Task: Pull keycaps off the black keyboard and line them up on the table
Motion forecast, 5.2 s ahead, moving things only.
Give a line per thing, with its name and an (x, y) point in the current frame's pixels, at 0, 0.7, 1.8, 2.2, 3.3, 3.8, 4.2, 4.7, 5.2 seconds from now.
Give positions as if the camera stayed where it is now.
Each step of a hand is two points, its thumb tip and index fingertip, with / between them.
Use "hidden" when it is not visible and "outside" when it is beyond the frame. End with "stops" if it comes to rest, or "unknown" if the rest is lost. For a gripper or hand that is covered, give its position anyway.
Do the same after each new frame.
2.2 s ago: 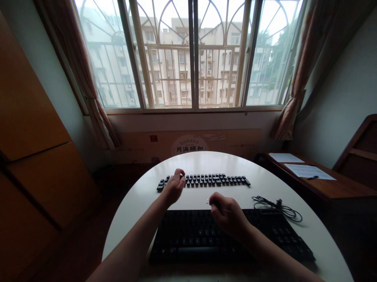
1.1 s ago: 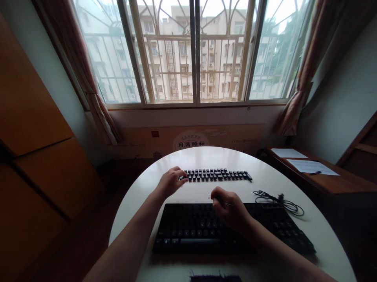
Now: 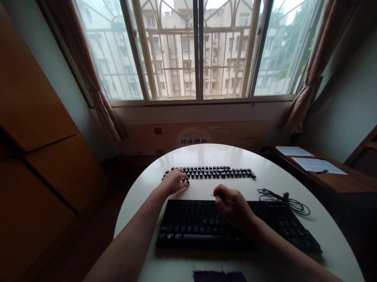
wire keycap puller: (221, 197) (221, 197) (221, 209) (216, 202) (213, 206) (215, 207) (220, 200) (220, 201) (222, 202)
left hand: (187, 184)/(188, 181) (187, 180)/(188, 178) (202, 199)/(195, 200) (203, 212)/(194, 206) (201, 213)/(195, 207) (202, 214)/(194, 206) (202, 212)/(194, 207) (214, 207)/(214, 206) (212, 206)/(211, 205)
right hand: (218, 198)/(215, 199) (218, 198)/(215, 199) (217, 214)/(214, 214) (209, 212)/(212, 214) (206, 212)/(208, 218) (207, 210)/(210, 218) (209, 203)/(211, 213) (215, 200)/(215, 206) (216, 200)/(217, 206)

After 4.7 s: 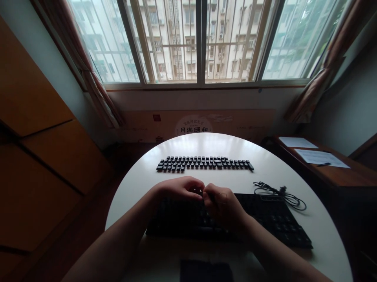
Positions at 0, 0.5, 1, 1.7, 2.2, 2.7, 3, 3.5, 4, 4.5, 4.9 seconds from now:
wire keycap puller: (211, 197) (213, 198) (219, 188) (214, 187) (214, 188) (215, 189) (214, 190) (215, 191) (215, 192) (215, 193) (215, 198)
black keycap: (200, 192) (200, 192) (175, 161) (183, 163) (185, 168) (185, 172) (187, 173) (187, 171) (187, 168) (186, 169) (185, 171)
left hand: (204, 202)/(205, 200) (202, 200)/(203, 198) (179, 156)/(177, 166) (187, 167)/(187, 165) (187, 171)/(187, 169) (186, 175)/(188, 174) (187, 176)/(189, 175) (186, 174)/(188, 172) (186, 171)/(188, 170) (185, 170)/(186, 168) (178, 160)/(175, 163)
right hand: (205, 195)/(205, 201) (206, 195)/(207, 201) (214, 186)/(215, 193) (210, 186)/(211, 192) (209, 187)/(211, 193) (210, 188)/(211, 194) (210, 188)/(211, 195) (210, 190)/(211, 197) (209, 191)/(211, 197) (210, 190)/(211, 198) (209, 194)/(211, 202)

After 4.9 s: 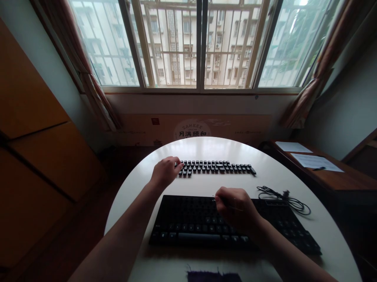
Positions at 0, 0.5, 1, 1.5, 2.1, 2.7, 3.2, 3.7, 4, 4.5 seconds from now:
wire keycap puller: (224, 202) (225, 193) (220, 197) (220, 198) (220, 198) (215, 209) (228, 197) (220, 200) (221, 197) (223, 194)
black keycap: hidden hidden hidden hidden hidden hidden hidden (210, 198) (208, 193) (201, 184)
left hand: (182, 164)/(179, 167) (203, 195)/(192, 198) (205, 199)/(193, 201) (206, 199)/(193, 201) unknown
right hand: (217, 198)/(220, 207) (212, 198)/(219, 210) (209, 203)/(217, 213) (208, 204)/(216, 214) (208, 203)/(216, 213) (205, 216)/(220, 222) (214, 198)/(220, 212) (212, 199)/(216, 208) (214, 195)/(214, 202) (217, 190)/(219, 198)

